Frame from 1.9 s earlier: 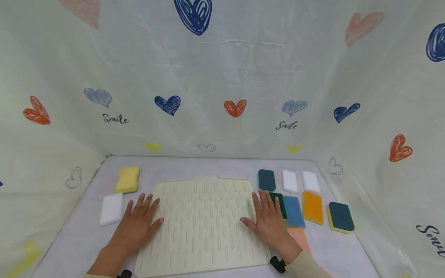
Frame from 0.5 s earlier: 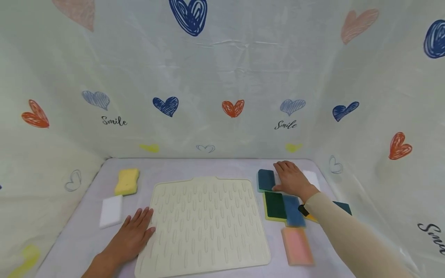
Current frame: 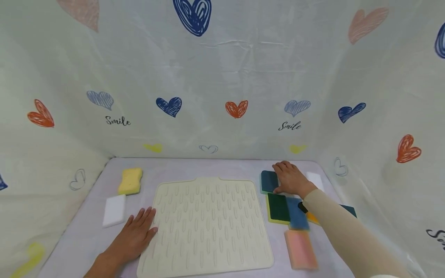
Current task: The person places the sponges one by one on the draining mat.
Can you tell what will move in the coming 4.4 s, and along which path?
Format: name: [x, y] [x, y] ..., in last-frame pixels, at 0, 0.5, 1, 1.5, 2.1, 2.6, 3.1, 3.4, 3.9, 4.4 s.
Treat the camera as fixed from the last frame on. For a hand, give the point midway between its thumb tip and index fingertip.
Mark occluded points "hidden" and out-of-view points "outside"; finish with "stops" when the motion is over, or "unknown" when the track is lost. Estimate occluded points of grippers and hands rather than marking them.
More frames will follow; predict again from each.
teal and mint sponge: [269, 181] [269, 182] [269, 181] [270, 172] [262, 178] [248, 190] stops
right hand: [273, 181] [271, 183] [270, 182] [272, 175] [262, 180] [248, 190] stops

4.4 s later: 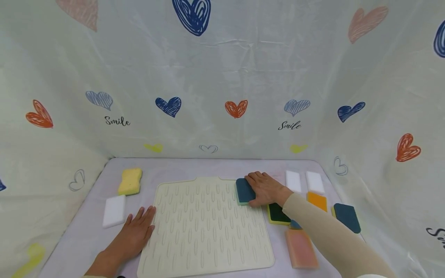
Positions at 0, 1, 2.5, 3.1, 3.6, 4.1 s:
right hand: [245, 192] [246, 191] [296, 179] [295, 180] stops

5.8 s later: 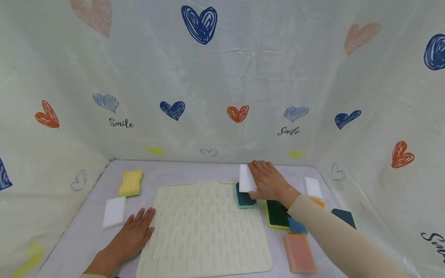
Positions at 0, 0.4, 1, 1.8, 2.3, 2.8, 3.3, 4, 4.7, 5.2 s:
white sponge: [248, 178] [231, 187] [223, 195] stops
right hand: [247, 180] [231, 187] [223, 195] [224, 196] [224, 196] [224, 196] [230, 181] [301, 175] [319, 188] [316, 188]

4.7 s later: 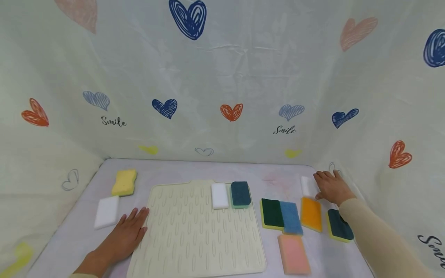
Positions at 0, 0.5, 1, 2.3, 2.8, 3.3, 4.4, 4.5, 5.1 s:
white sponge: [309, 187] [309, 187] [309, 185] [298, 175] [278, 172] [255, 172] [204, 192] [201, 194] [203, 197]
right hand: [315, 188] [313, 188] [313, 189] [302, 179] [280, 175] [257, 174] [203, 194] [201, 196] [201, 199]

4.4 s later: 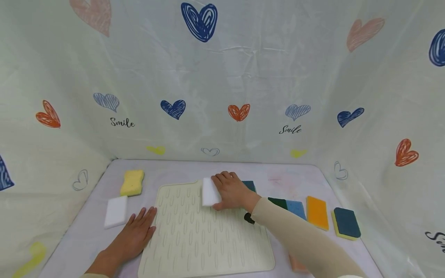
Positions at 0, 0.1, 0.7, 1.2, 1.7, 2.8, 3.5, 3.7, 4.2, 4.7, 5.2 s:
green and yellow sponge: [279, 204] [279, 204] [279, 204] [279, 204] [279, 204] [279, 204] [279, 204] [279, 204] [279, 204] [281, 213] [282, 202]
right hand: [210, 193] [209, 195] [209, 198] [209, 197] [209, 197] [219, 192] [274, 197] [280, 206] [280, 213] [280, 215] [280, 203]

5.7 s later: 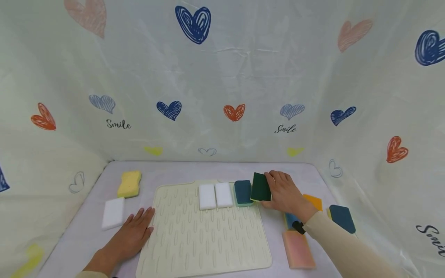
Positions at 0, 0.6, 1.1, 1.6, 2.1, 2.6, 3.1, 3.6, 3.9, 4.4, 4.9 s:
green and yellow sponge: [261, 188] [224, 186] [198, 189] [183, 197] [186, 197] stops
right hand: [262, 189] [225, 187] [198, 190] [183, 198] [184, 199] [185, 199] [185, 199] [185, 198] [183, 198] [183, 199] [214, 201]

